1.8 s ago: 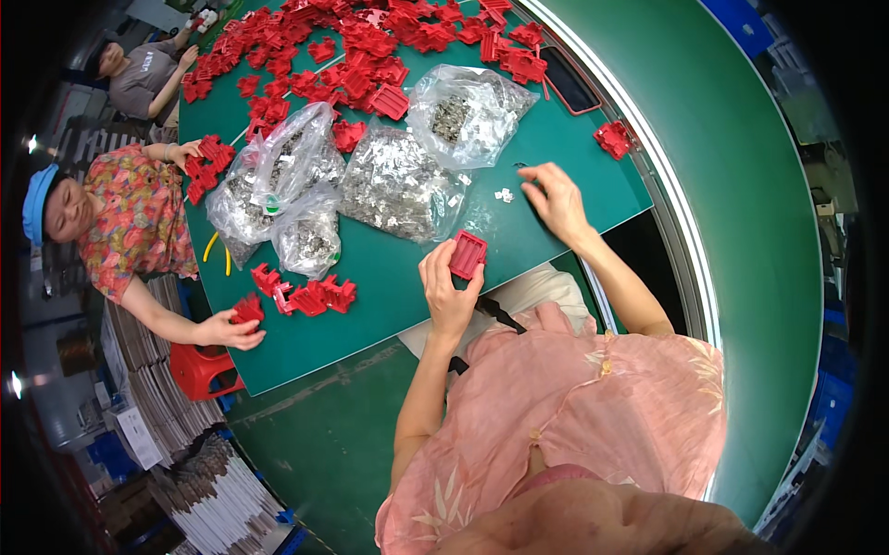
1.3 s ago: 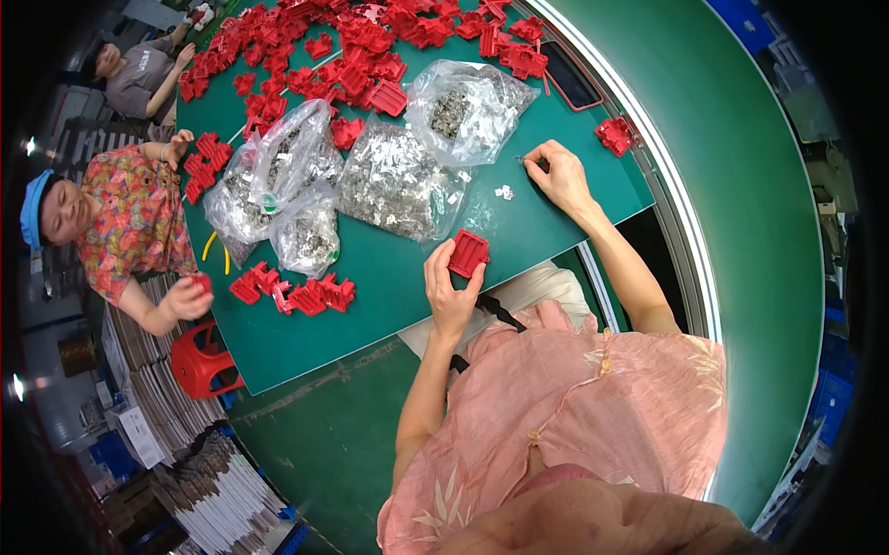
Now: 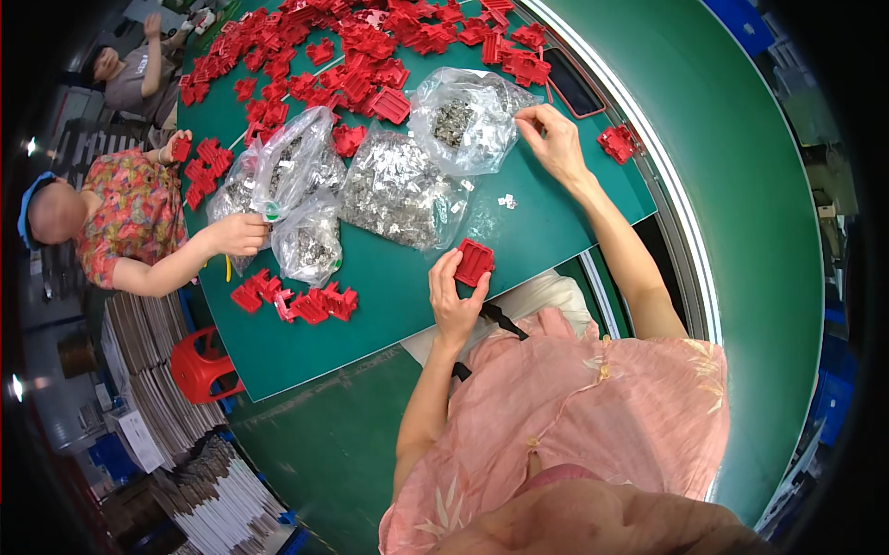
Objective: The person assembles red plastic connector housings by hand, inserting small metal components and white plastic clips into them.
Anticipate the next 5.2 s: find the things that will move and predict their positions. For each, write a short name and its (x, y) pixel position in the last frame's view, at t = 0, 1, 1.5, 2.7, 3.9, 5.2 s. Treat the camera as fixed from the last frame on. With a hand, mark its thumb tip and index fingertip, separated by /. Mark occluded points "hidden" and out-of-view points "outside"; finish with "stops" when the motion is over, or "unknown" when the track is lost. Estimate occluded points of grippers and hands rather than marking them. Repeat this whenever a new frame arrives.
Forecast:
right hand: (518, 126)/(517, 121) (442, 203)/(442, 198) (452, 204)/(454, 198) (504, 233)/(502, 223) (485, 230)/(472, 217) (485, 211)/(482, 203)

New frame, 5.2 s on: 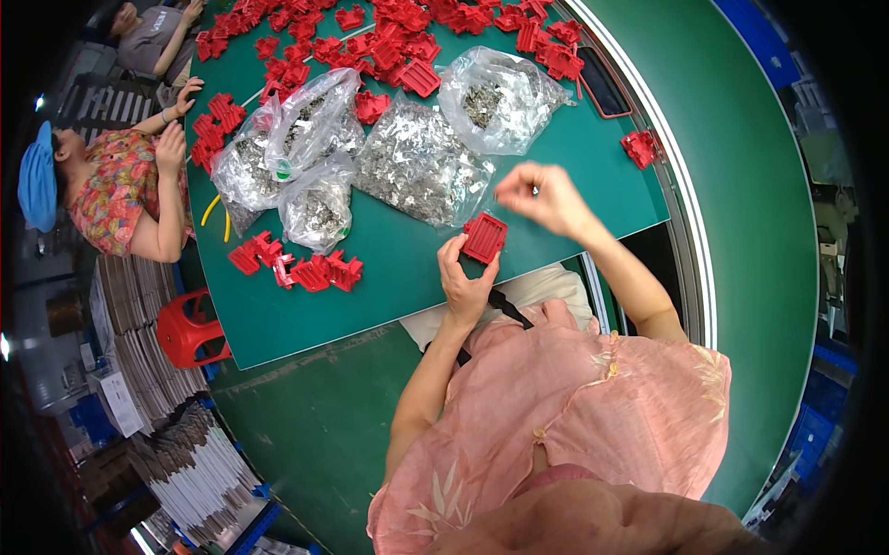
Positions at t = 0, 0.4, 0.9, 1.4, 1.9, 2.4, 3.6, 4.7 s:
red plastic connector housing: (483, 237) (485, 239) (486, 239) (487, 238) (489, 236) (492, 230) (466, 235) (351, 262)
red plastic connector housing: (420, 78) (420, 78) (420, 78) (420, 78) (420, 78) (420, 78) (420, 78) (415, 125)
left hand: (495, 254)/(464, 234) (498, 256)/(466, 235) (496, 256)/(471, 240) (495, 256)/(471, 240) (498, 252)/(472, 236) (503, 244)/(472, 225) (476, 254)/(443, 233) (399, 261)/(371, 245)
right hand: (505, 195)/(502, 187) (497, 224)/(492, 212) (497, 224)/(490, 211) (532, 190)/(533, 181) (533, 183)/(537, 180) (511, 219)/(506, 211) (482, 261)/(457, 241) (437, 98)/(422, 103)

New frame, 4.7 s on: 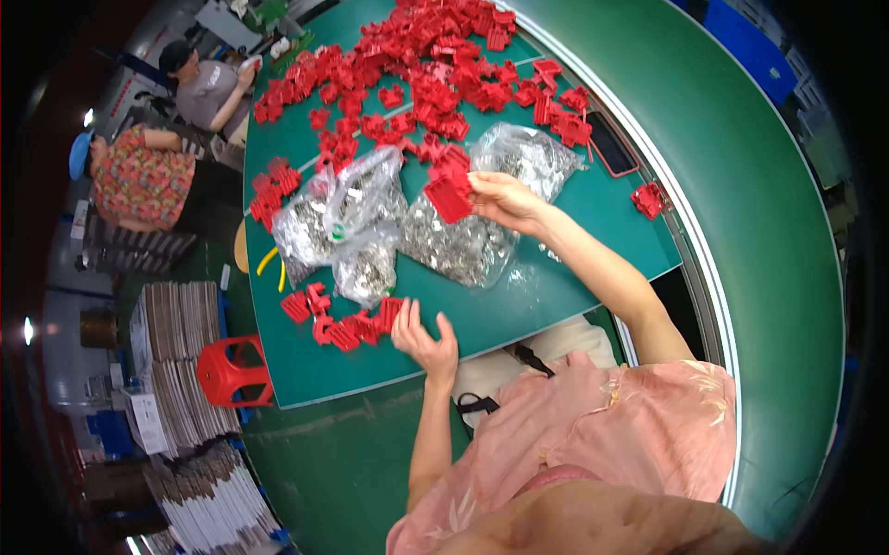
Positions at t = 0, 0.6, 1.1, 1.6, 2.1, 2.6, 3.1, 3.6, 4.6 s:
red plastic connector housing: (450, 197) (494, 282) (509, 301) (510, 299) (512, 296) (514, 292) (511, 290) (514, 288) (519, 295)
left hand: (436, 317)/(412, 301) (515, 297)/(475, 267) (521, 312)/(496, 284) (523, 309)/(498, 285) unknown
right hand: (467, 173)/(455, 178) (518, 265)/(505, 269) (549, 243)/(550, 238) (541, 245)/(543, 243) (550, 312)/(547, 304) (558, 334)/(556, 326) (509, 300)/(513, 295) (510, 306)/(514, 302) (505, 249)/(508, 246)

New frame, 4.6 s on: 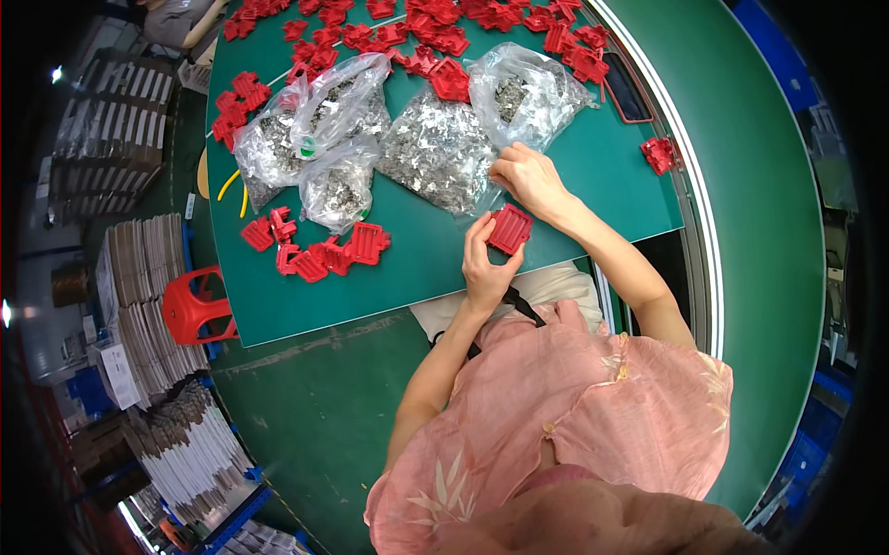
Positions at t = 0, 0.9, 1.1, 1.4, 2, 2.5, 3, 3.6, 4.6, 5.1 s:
bunch of small metal clips: hidden hidden hidden hidden hidden hidden hidden hidden (512, 91) (561, 166)
right hand: (498, 178)/(502, 175) (482, 176)/(486, 170) (505, 183)/(506, 174) (527, 226)/(524, 201) (527, 227)/(519, 200) (525, 227)/(512, 208) (506, 98)/(508, 97) (507, 98)/(507, 91) (506, 93)/(508, 89) (556, 169)/(556, 162)

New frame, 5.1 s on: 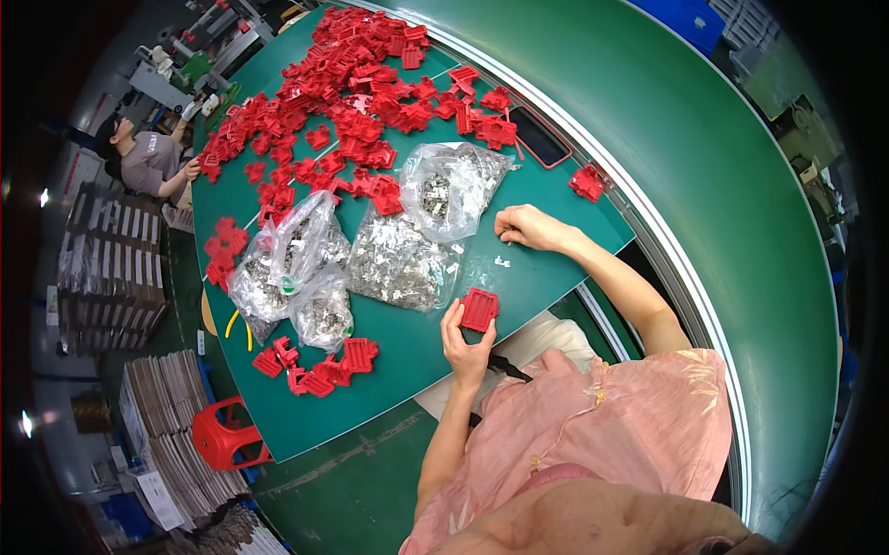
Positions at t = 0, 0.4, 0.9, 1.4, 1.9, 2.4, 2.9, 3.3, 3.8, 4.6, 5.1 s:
red plastic connector housing: (478, 309) (477, 310) (478, 310) (478, 310) (477, 308) (475, 310) (459, 330) (388, 349) (378, 350) stops
red plastic connector housing: (386, 194) (386, 194) (386, 194) (386, 194) (386, 194) (386, 194) (386, 194) (383, 194) (381, 193) (466, 298) (477, 317)
left hand: (489, 321)/(462, 305) (489, 321)/(462, 305) (489, 321)/(461, 305) (489, 320)/(462, 304) (493, 320)/(463, 305) (495, 320)/(465, 305) (474, 342)/(447, 326) (403, 356)/(372, 352) (401, 361)/(372, 351) (488, 317)/(443, 291) (492, 327)/(458, 305)
right hand: (501, 239)/(500, 232) (502, 232)/(500, 229) (519, 220)/(515, 215) (535, 229)/(535, 227) (514, 264)/(503, 254) (488, 294)/(476, 277) (471, 318)/(461, 308) (396, 199)/(387, 186) (398, 212)/(386, 194) (483, 289)/(469, 278) (462, 274)/(460, 266)

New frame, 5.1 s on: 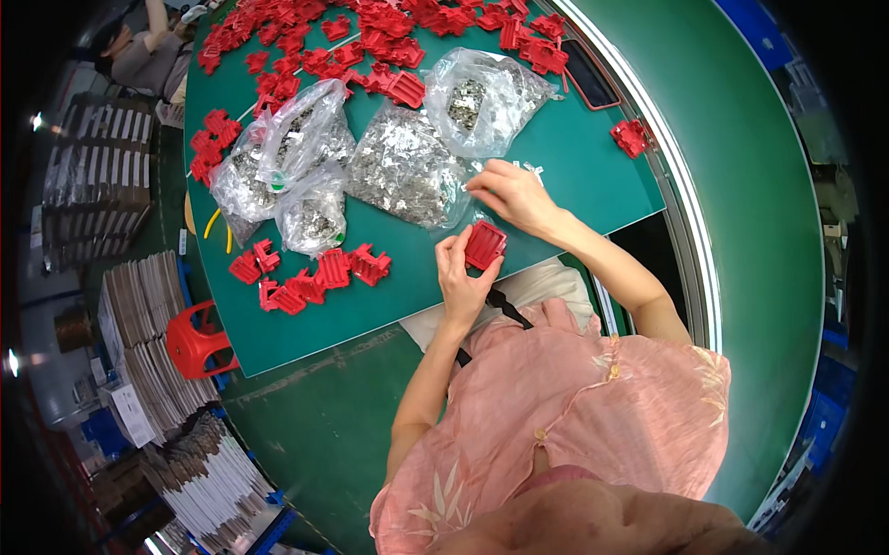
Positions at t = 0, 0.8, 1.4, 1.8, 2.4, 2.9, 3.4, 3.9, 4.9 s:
right hand: (478, 195)/(477, 186) (455, 192)/(451, 183) (467, 194)/(463, 182) (511, 232)/(510, 213) (503, 233)/(497, 211) (519, 174)/(523, 167) (522, 200)/(518, 194) (519, 220)/(517, 215) (498, 225)/(490, 206)

